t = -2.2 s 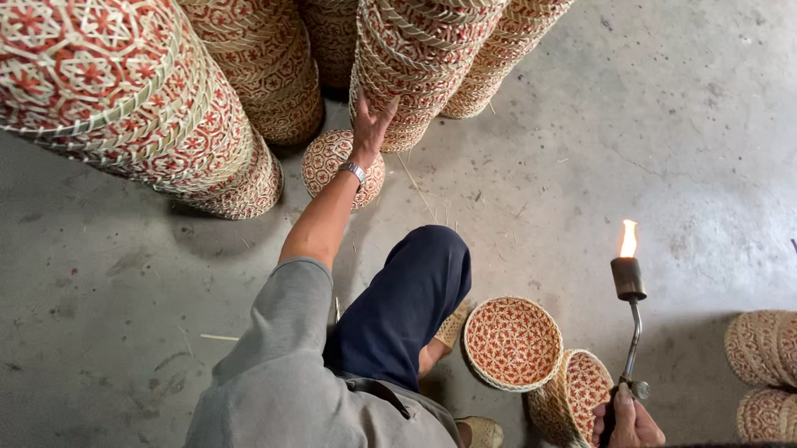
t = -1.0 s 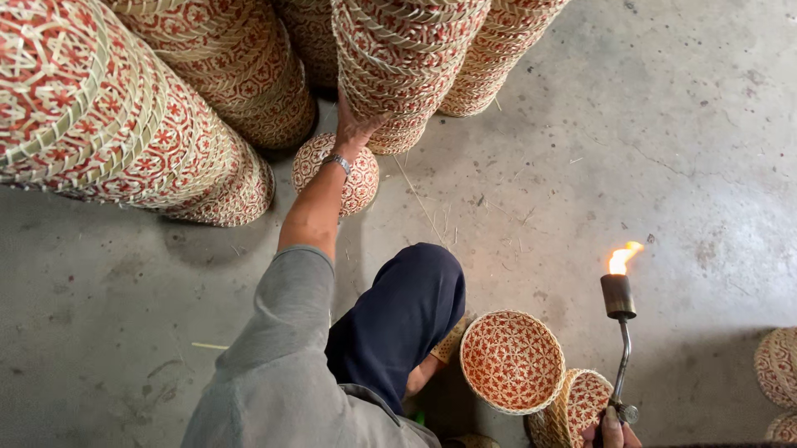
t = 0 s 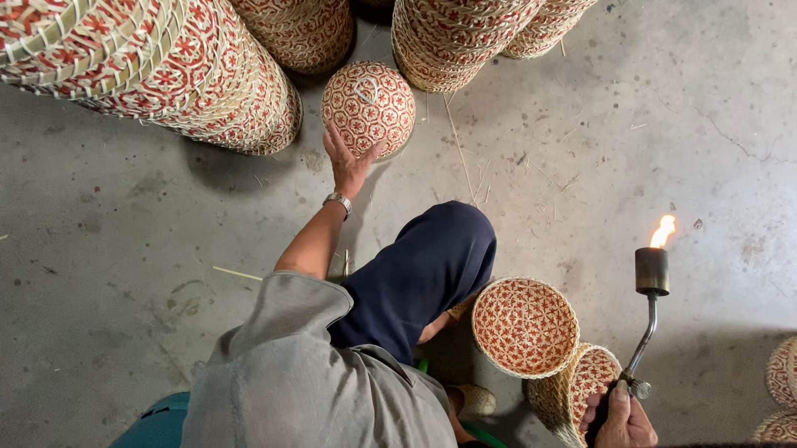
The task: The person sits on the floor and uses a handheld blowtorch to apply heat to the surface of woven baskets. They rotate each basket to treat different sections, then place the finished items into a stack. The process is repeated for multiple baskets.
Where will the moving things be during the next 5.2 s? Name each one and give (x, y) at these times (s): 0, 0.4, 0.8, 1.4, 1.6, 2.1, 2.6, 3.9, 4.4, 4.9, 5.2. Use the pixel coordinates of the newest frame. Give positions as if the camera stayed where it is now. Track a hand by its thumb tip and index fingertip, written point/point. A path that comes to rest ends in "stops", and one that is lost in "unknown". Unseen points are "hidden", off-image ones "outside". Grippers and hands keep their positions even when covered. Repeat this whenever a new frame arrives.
handheld gas blowtorch: (651, 320) (639, 316) (639, 318) (630, 313) (621, 310) (614, 304) (617, 311) (658, 384) outside (678, 446) (648, 384)
red-patterned woven basket with white loop: (524, 326) (524, 326) (524, 326) (524, 326) (524, 326) (524, 326) (524, 326) (524, 326) (519, 309) (517, 313) (538, 351)
red-patterned woven basket: hidden hidden hidden hidden hidden hidden hidden hidden hidden (565, 403) outside
short stack of nested woven baskets: (575, 391) (575, 391) (575, 391) (575, 391) (575, 391) (575, 391) (575, 391) (575, 391) (575, 391) (575, 391) (605, 422)
tall stack of woven baskets: (452, 37) (452, 37) (452, 37) (447, 10) (453, 3) outside (451, 7) (473, 71) stops
left hand: (380, 141)/(326, 117) (383, 129)/(330, 110) (423, 99)/(369, 50) (441, 56)/(389, 10) (448, 58)/(391, 14) (449, 56)/(391, 25) (448, 67)/(395, 29) (509, 294)/(520, 256) (460, 336)/(480, 326) (513, 351)/(508, 346) (562, 385)/(542, 383)
right hand: (621, 385)/(601, 391) (613, 381)/(594, 382) (611, 380)/(592, 385) (605, 375)/(582, 386) (596, 373)/(577, 383) (589, 367)/(571, 374) (590, 376)/(575, 376) (605, 432)/(586, 441) outside outside (585, 392)/(591, 406)

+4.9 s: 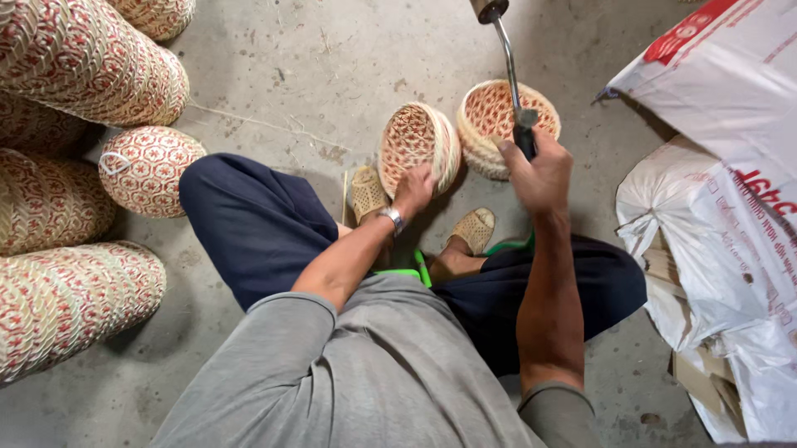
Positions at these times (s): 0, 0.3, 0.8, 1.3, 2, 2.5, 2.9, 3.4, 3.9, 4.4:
handheld gas blowtorch: (511, 65) (484, 62) (470, 79) (461, 80) (416, 98) (426, 97) (432, 88) (413, 85) (405, 91) (418, 101)
red-patterned woven basket with white loop: (415, 149) (425, 149) (416, 131) (283, 47) (249, 28) (252, 34) (259, 56) (280, 72) (304, 48) (290, 43)
red-patterned woven basket: (446, 149) (458, 165) (469, 166) (358, 207) stops
short stack of nested woven baskets: (504, 127) (539, 126) (520, 153) stops
left hand: (438, 173)/(434, 175) (450, 144)/(444, 162) (409, 141)/(408, 152) (238, 40)/(257, 44) (138, 33)/outside (134, 31)/(158, 7) (146, 18)/(161, 49) (225, 32)/(244, 52) (259, 50)/(275, 42) (223, 55)/(240, 33)
right hand: (503, 139)/(516, 148) (465, 127)/(488, 129) (471, 137)/(487, 137) (492, 145)/(503, 139) (477, 162)/(481, 156) (478, 158)/(490, 180) (487, 151)/(479, 149) (474, 144)/(495, 159) (463, 148)/(488, 163) (464, 153)/(487, 156)

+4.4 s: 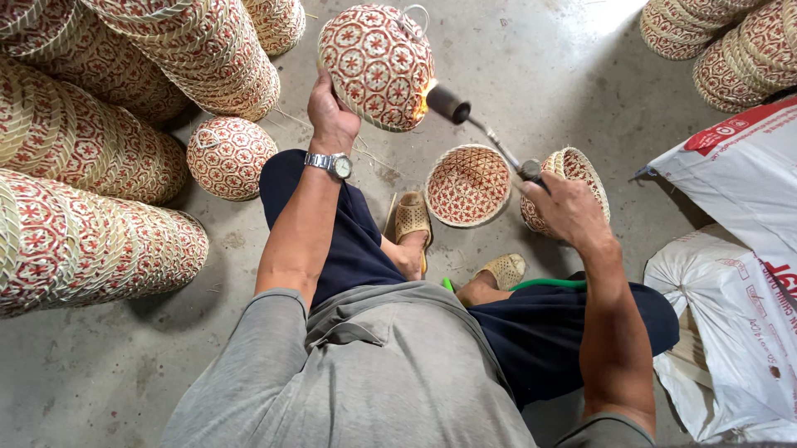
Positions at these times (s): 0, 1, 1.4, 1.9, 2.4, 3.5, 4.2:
handheld gas blowtorch: (488, 132) (508, 135) (530, 116) (506, 99) (497, 138) (523, 97) (482, 70)
red-patterned woven basket with white loop: (376, 67) (375, 54) (379, 85) (404, 87) (388, 78) (394, 57) (434, 86)
left hand: (321, 65)/(338, 51) (289, 38)/(307, 27) (306, 35)/(319, 43) (375, 66)/(387, 66) (338, 59)/(350, 48) (398, 137)/(401, 133) (425, 169)/(430, 156)
right hand: (522, 184)/(541, 192) (550, 187)/(559, 215) (571, 174)/(575, 200) (551, 153)/(564, 182) (541, 184)/(558, 198) (558, 153)/(571, 183) (513, 128)/(530, 155)

